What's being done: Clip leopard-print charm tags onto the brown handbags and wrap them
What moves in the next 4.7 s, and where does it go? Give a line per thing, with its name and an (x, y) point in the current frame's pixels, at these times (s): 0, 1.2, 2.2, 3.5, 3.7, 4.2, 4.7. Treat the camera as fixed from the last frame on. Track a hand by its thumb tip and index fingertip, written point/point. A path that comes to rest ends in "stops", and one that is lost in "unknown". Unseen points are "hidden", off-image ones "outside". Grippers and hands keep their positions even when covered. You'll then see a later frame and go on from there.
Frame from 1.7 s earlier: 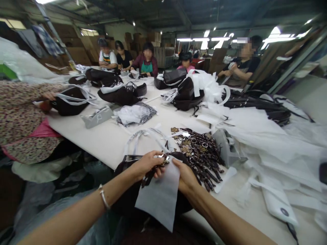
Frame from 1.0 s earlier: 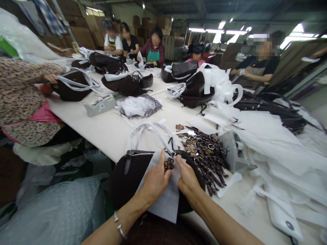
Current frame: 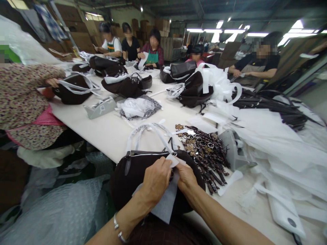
leopard-print charm tag: (171, 174) hidden (157, 185) (155, 183) (154, 185) (150, 189) hidden
white wrapping sheet: (166, 194) (164, 196) (159, 197) (159, 191) (158, 194) (155, 195) (153, 198)
left hand: (169, 168)/(171, 166) (170, 175)/(170, 168) (165, 165)/(163, 169) (167, 160)/(163, 161) (168, 162)/(162, 162) (166, 163)/(163, 161) (169, 170)/(164, 165)
right hand: (171, 159)/(174, 157) (168, 158)/(170, 158) (168, 160)/(170, 159) (185, 171)/(174, 164) (174, 165)/(169, 167) (166, 161)/(163, 151) (165, 165)/(164, 162)

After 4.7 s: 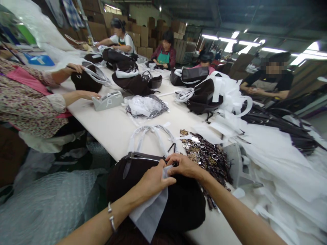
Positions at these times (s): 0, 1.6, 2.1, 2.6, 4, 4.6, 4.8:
white wrapping sheet: (152, 206) (151, 193) (154, 197) (153, 200) (145, 198) (141, 205) (138, 212)
left hand: (172, 178)/(166, 171) (171, 168)/(164, 168) (167, 169)/(163, 168) (165, 169)/(163, 168) (166, 171)/(161, 153) (152, 194)/(150, 187) (151, 193)/(148, 186)
right hand: (169, 172)/(167, 168) (264, 193)/(265, 198) (180, 174)/(181, 165) (165, 166)/(170, 165) (166, 189)/(156, 183) (151, 198)/(150, 200) (143, 201)/(147, 196)

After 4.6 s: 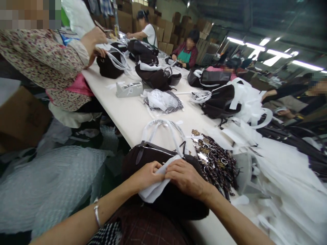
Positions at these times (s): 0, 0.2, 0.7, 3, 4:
white wrapping sheet: (157, 184) (154, 189) (154, 181) (164, 178) (159, 174)
left hand: (167, 177)/(164, 172) (165, 176)/(163, 170) (156, 177)/(158, 175) (162, 183)/(156, 179) (157, 179)/(164, 172)
right hand: (169, 179)/(166, 181) (161, 181)/(163, 178) (158, 179)/(164, 170) unknown

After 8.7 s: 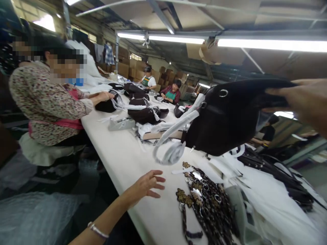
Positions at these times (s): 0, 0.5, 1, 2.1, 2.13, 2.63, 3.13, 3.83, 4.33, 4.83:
dark brown handbag with white-wrapped handles: (227, 117) (211, 200) outside outside outside outside outside outside outside outside
coiled strap wrapped in white: (174, 152) (165, 167) (154, 184) (157, 187) (158, 187) (171, 190) hidden hidden hidden (179, 220)
left hand: (155, 176)/(162, 174) (147, 160)/(155, 165) (140, 173)/(138, 171) (159, 219)/(157, 209) (159, 220)/(157, 209) (170, 220)/(169, 220) (178, 226)/(176, 221) (174, 229)/(163, 220) (177, 230)/(165, 218) (179, 243)/(175, 238)

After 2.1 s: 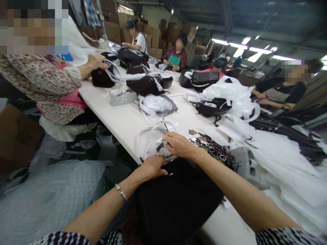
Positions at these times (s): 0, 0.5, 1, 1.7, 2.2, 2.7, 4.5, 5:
dark brown handbag with white-wrapped handles: (178, 201) (183, 198) (190, 206) (185, 210) (185, 207) (195, 204) (180, 194) (179, 199)
coiled strap wrapped in white: (162, 149) (175, 149) hidden hidden hidden (183, 172) hidden hidden
left hand: (166, 173)/(164, 166) (175, 173)/(175, 173) (182, 177)/(181, 174) (179, 179)/(169, 173) (181, 179)/(171, 172) (183, 187)/(179, 184) (179, 163)/(172, 166) (181, 165)/(175, 168)
right hand: (168, 144)/(162, 142) (175, 146)/(168, 144) (182, 173)/(176, 172) (173, 180)/(172, 178) (175, 182)/(174, 181) (179, 174)/(175, 172) unknown

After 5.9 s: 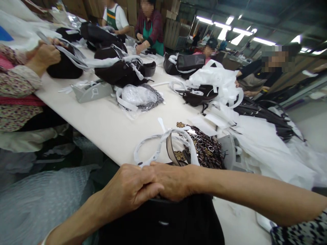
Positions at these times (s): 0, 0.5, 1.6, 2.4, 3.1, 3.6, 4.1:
dark brown handbag with white-wrapped handles: (163, 221) (163, 221) (160, 208) (166, 216) (162, 207) (150, 211) (155, 206)
coiled strap wrapped in white: hidden hidden (163, 158) hidden hidden (151, 190) (157, 194)
left hand: (159, 185)/(150, 190) (164, 185)/(154, 188) (157, 173)/(148, 178) (167, 173)/(156, 174) (154, 162)/(149, 168) (152, 163)/(154, 163) (152, 156)/(152, 157)
right hand: (149, 196)/(146, 198) (161, 198)/(159, 197) (168, 167)/(159, 152) unknown

